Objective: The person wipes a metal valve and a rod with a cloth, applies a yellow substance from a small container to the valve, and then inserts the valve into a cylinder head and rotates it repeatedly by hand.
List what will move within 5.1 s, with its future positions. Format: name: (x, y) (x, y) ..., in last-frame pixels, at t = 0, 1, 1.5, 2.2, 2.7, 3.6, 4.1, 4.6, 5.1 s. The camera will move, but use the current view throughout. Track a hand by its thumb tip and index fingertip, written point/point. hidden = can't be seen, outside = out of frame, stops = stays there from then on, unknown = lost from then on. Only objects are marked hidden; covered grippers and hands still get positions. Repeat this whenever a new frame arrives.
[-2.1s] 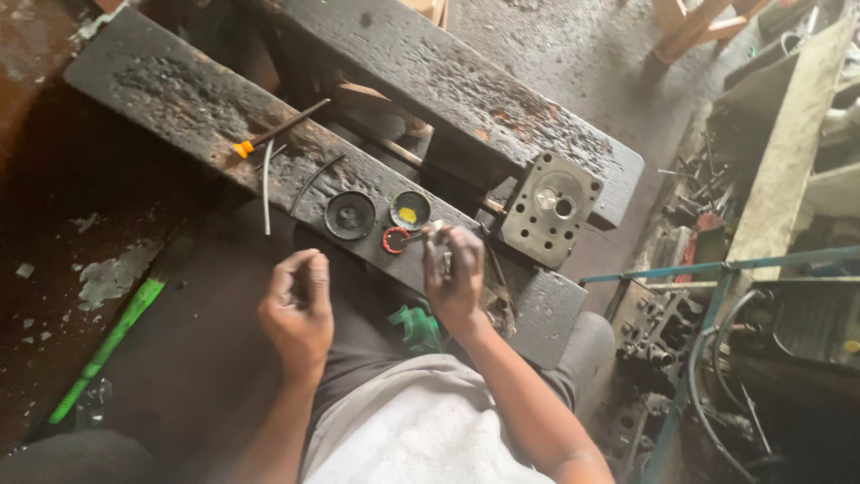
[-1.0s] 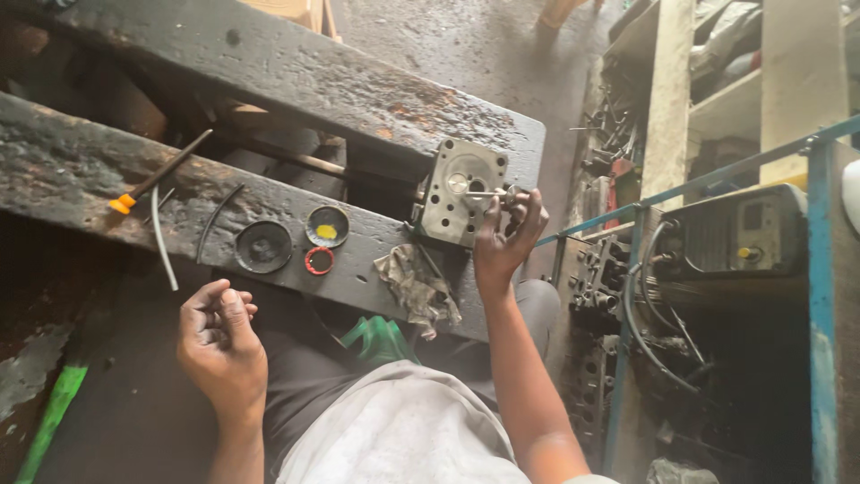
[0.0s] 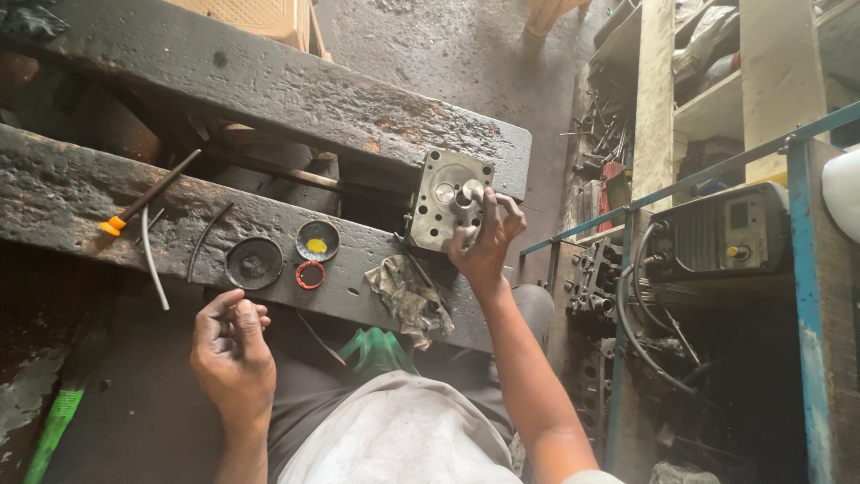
dirty grey cloth: (410, 297) (418, 296) (418, 331) (403, 335) (449, 314) (445, 289) (443, 289) stops
left hand: (248, 303)/(241, 292) (406, 281)/(400, 273) (422, 308)/(410, 308) (395, 287)/(386, 276) (439, 323)/(436, 322) (427, 311)/(423, 302) (418, 310)/(417, 301) (411, 308)/(408, 297) (403, 302)/(404, 295)
right hand: (469, 227)/(487, 190) (424, 314)/(432, 273) (400, 363)/(390, 361) (433, 336)/(438, 322) (454, 250)/(453, 232) (457, 222)/(461, 228) (452, 217)/(453, 219) (450, 209)/(454, 215) (462, 212)/(462, 212)

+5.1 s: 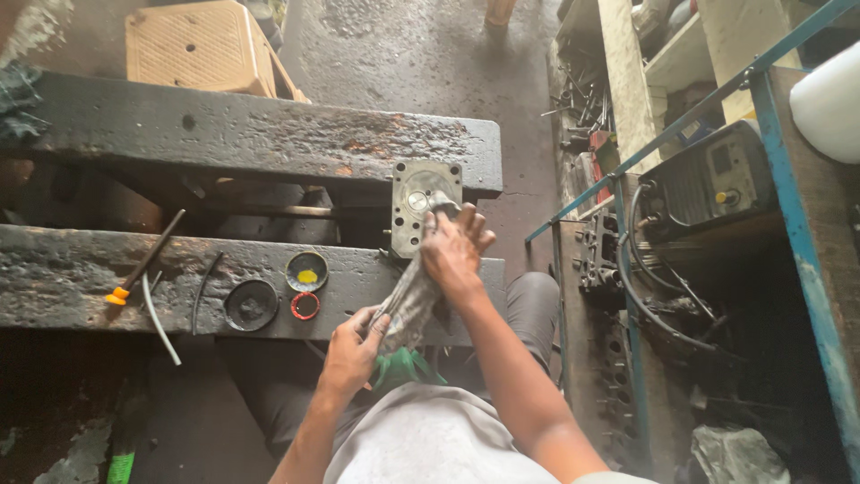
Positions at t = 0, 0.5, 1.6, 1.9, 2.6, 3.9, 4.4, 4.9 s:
dirty grey cloth: (413, 296) (412, 296) (381, 372) (389, 361) (391, 318) (439, 338) (430, 339) (433, 329)
dark lapping rod with suction tip: (403, 285) (403, 285) (403, 285) (411, 284) (460, 304) (464, 395) (445, 363) (427, 333)
left hand: (387, 317)/(390, 309) (383, 317)/(386, 310) (369, 321)/(376, 337) (379, 351)/(369, 330) (353, 317)/(361, 295) (427, 333)/(399, 310) (412, 336)/(410, 326) (416, 359)/(422, 310)
right hand: (431, 218)/(435, 218) (433, 224)/(438, 227) (394, 359)/(390, 351) (434, 320)/(440, 305) (462, 322)/(468, 303) (455, 357)/(437, 346) (440, 371)/(431, 326) (447, 331)/(442, 302)

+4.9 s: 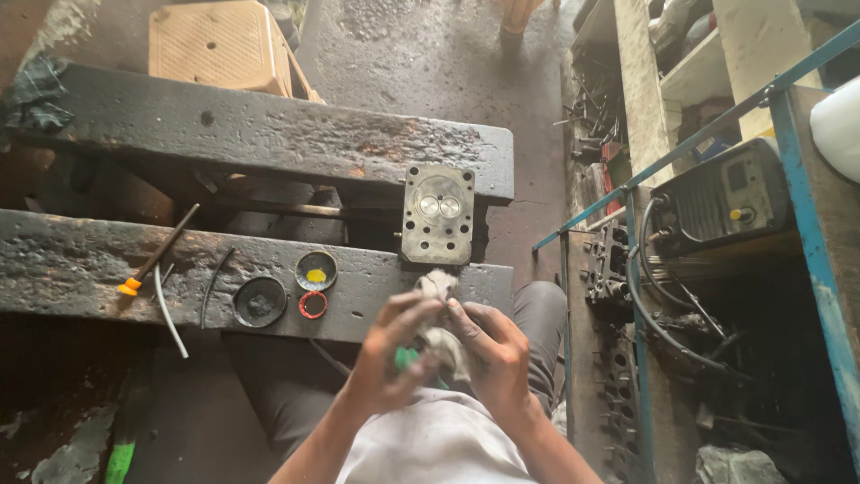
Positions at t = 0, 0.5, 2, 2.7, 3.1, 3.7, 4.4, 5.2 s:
dirty grey cloth: (441, 327) (395, 303) (412, 297) (402, 300) (409, 295) stops
dark lapping rod with suction tip: (441, 330) (426, 299) (512, 303) (467, 200) (475, 198) (471, 198) (462, 185) (466, 190)
left hand: (423, 356)/(431, 307) (389, 293)/(384, 281) (431, 325)/(438, 298) (423, 340)/(430, 309) stops
right hand: (455, 329)/(452, 300) (454, 328)/(438, 299) (526, 319)/(514, 286) (453, 212)/(446, 202) (447, 203)/(450, 195) (445, 202)/(455, 189) (480, 182)/(474, 179) (452, 190)/(467, 186)

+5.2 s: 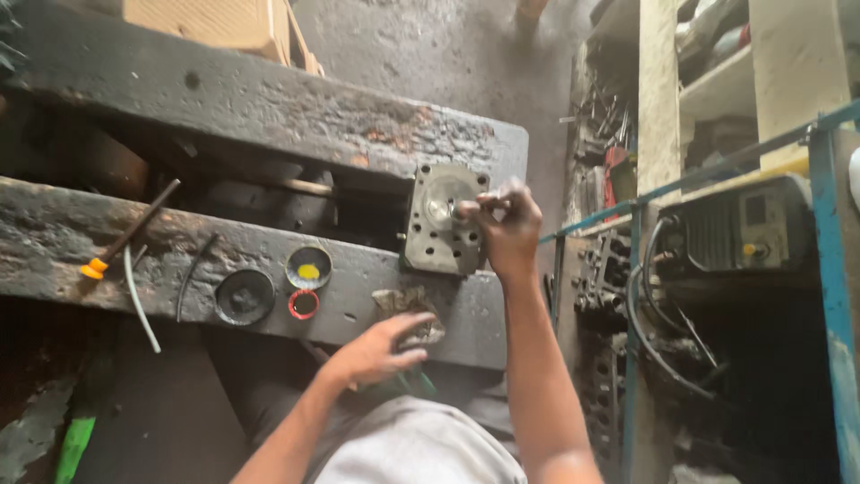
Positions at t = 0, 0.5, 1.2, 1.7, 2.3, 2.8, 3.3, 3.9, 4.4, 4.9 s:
left hand: (421, 361)/(431, 322) (415, 270)/(405, 240) (488, 144)/(501, 115) (479, 150)/(497, 115) (537, 276)/(507, 202) (542, 266)/(498, 198) (516, 317)/(486, 244) (326, 341)/(295, 312) (316, 339)/(305, 312) (316, 340)/(305, 313)
right hand: (469, 205)/(485, 202) (517, 165)/(501, 207) (496, 216)/(483, 208) (526, 185)/(500, 175) (546, 129)/(564, 97) (548, 119)/(557, 90) (569, 138)/(565, 118) (519, 161)/(508, 198) (477, 216)/(501, 196) (477, 218)/(497, 198)

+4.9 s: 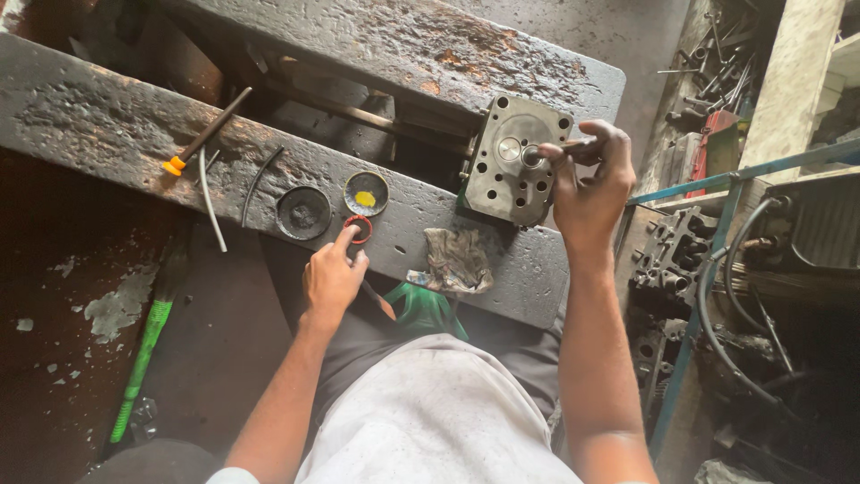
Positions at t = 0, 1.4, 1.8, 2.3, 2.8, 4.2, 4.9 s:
metal engine valve: (532, 156) (545, 153) (542, 155) (541, 157) (546, 150) hidden (551, 136)
dark lapping rod with suction tip: (567, 148) (569, 142) (579, 145) (567, 146) (574, 140) hidden (579, 135)
left hand: (364, 255)/(356, 227) (505, 195)/(503, 165) (468, 298)/(470, 274) (516, 258)/(507, 199) (531, 220)/(524, 163) (612, 66)/(636, 58) (609, 205)/(590, 125)
right hand: (552, 148)/(582, 125) (569, 149)/(560, 132) (582, 155)/(579, 137) (569, 145)/(570, 129) (586, 140)/(581, 129) (589, 155)/(592, 129) (686, 50)/(703, 19)

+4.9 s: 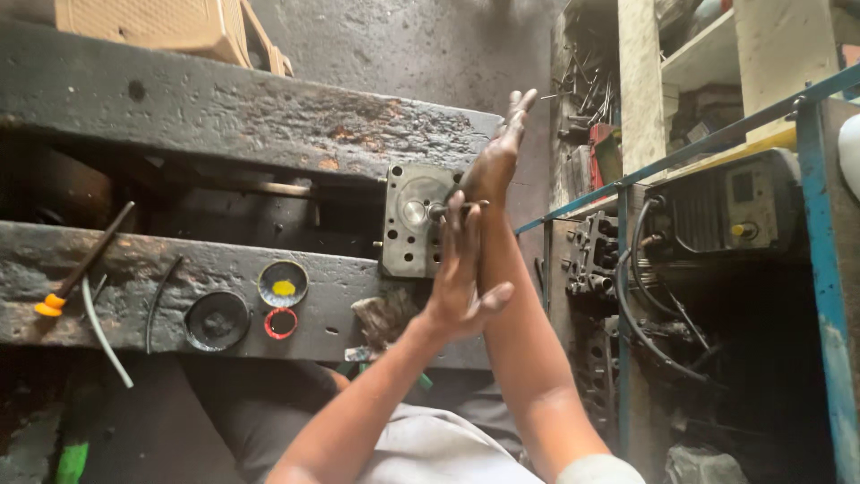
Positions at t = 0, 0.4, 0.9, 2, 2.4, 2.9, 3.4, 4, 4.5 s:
dirty grey cloth: (386, 321) (386, 321) (386, 321) (386, 321) (386, 321) (386, 321) (386, 321) (373, 329) (371, 332)
left hand: (497, 275)/(464, 204) (506, 261)/(471, 192) (518, 291)/(479, 217) (398, 252)/(391, 214) (492, 254)/(464, 193) (489, 268)/(453, 205) (495, 306)/(465, 238) (431, 310)/(423, 314) (429, 308)/(421, 315)
right hand: (529, 120)/(537, 90) (529, 126)/(532, 99) (502, 133)/(527, 103) (504, 167)/(451, 209) (536, 134)/(534, 115) (512, 128)/(522, 102) (526, 113)/(525, 84) (465, 212)/(461, 204) (463, 214)/(469, 204)

